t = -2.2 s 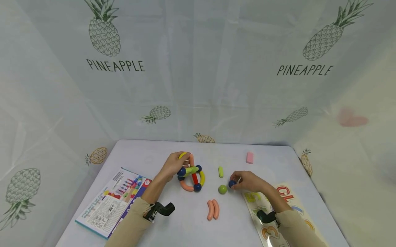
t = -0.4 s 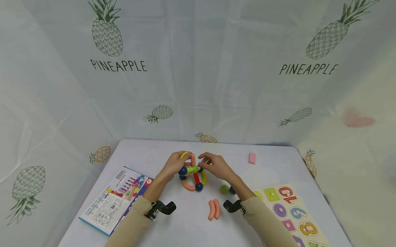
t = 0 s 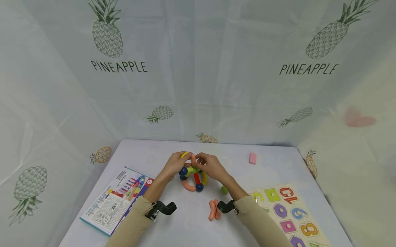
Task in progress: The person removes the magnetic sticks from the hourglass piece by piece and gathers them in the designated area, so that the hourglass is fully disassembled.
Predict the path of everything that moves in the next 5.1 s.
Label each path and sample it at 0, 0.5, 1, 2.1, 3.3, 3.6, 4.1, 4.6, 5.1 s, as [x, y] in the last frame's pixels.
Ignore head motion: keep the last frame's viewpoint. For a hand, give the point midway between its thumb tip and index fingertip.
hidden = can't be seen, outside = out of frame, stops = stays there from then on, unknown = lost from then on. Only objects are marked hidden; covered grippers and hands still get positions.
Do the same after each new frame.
short pink magnetic stick: [194, 160] [194, 160] [194, 159] [230, 166] [228, 173] stops
curved yellow magnetic stick: [184, 155] [184, 155] [184, 155] [184, 155] [183, 154] [183, 154] [183, 153] [187, 153] [191, 148]
dark blue magnetic ball: [183, 172] [184, 171] [184, 171] [184, 171] [185, 171] [185, 169] [184, 169] [184, 168] [184, 159]
left hand: [192, 156] [192, 156] [192, 156] [191, 155] [190, 154] [191, 153] [191, 153] [189, 149] [190, 148]
right hand: [194, 164] [194, 163] [194, 163] [232, 167] [230, 173] [230, 172] [230, 167] [192, 153] [195, 149]

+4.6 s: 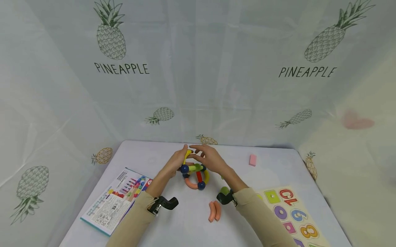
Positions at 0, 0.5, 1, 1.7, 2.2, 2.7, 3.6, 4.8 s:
curved yellow magnetic stick: [187, 154] [192, 149] [200, 149] [204, 156] [208, 156] [222, 178] [226, 210] [226, 210]
dark blue magnetic ball: [184, 169] [184, 159] [189, 153] [196, 151] [195, 149] stops
short lime green magnetic stick: [192, 168] [191, 164] [194, 163] [195, 159] [197, 157] [195, 155] hidden hidden
left hand: [189, 150] [191, 149] [197, 154] [200, 155] [200, 152] [198, 151] stops
right hand: [193, 154] [196, 150] [207, 153] [203, 159] [208, 157] [223, 182] [227, 212] [227, 212]

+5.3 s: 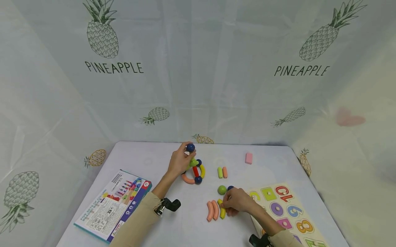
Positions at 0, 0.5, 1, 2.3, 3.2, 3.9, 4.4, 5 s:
dark blue magnetic ball: [191, 148] [192, 148] [196, 149] [212, 183] [212, 189] stops
left hand: [195, 150] [197, 156] stops
right hand: [225, 211] [210, 172] [197, 151] [213, 186] [212, 193] [212, 194] [213, 194] [211, 184]

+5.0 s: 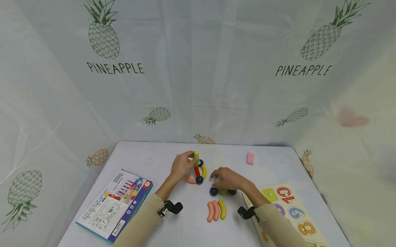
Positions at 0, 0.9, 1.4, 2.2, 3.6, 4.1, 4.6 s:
short lime green magnetic stick: [196, 155] [195, 155] [194, 153] [230, 169] hidden [230, 172] [230, 172]
left hand: [199, 159] [198, 163] [197, 164] [198, 163] [199, 166] stops
right hand: [212, 184] [195, 155] [194, 153] [231, 168] [206, 168] [198, 165] [197, 165]

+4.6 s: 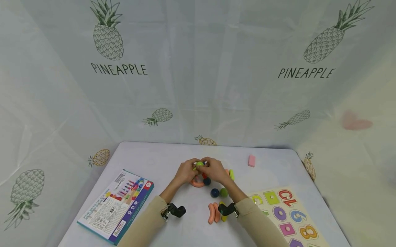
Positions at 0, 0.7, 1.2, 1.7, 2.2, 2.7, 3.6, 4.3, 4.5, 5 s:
green magnetic ball: [200, 165] [199, 165] [199, 165] [201, 161] [207, 176] [205, 190] stops
short red magnetic stick: [204, 176] [205, 175] [206, 175] [206, 175] [202, 170] [202, 170] [202, 170] [204, 170] stops
right hand: [199, 166] [199, 166] [200, 166] [203, 164] [206, 178] [205, 194] [205, 195] [206, 173] stops

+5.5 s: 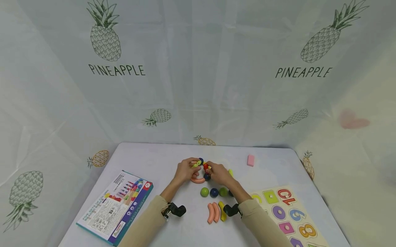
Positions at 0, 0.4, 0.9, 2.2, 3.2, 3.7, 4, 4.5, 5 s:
short red magnetic stick: [206, 166] [213, 163] [233, 163] hidden [235, 176] stops
short lime green magnetic stick: [199, 163] [198, 162] [198, 163] [198, 163] [201, 162] [221, 160] [237, 168] [240, 173] [240, 174]
left hand: [200, 166] [200, 165] [200, 165] [200, 165] [194, 168] [192, 165] stops
right hand: [207, 170] [212, 168] [232, 167] [220, 165] [203, 167] [223, 165] [240, 172] [243, 179] [243, 179]

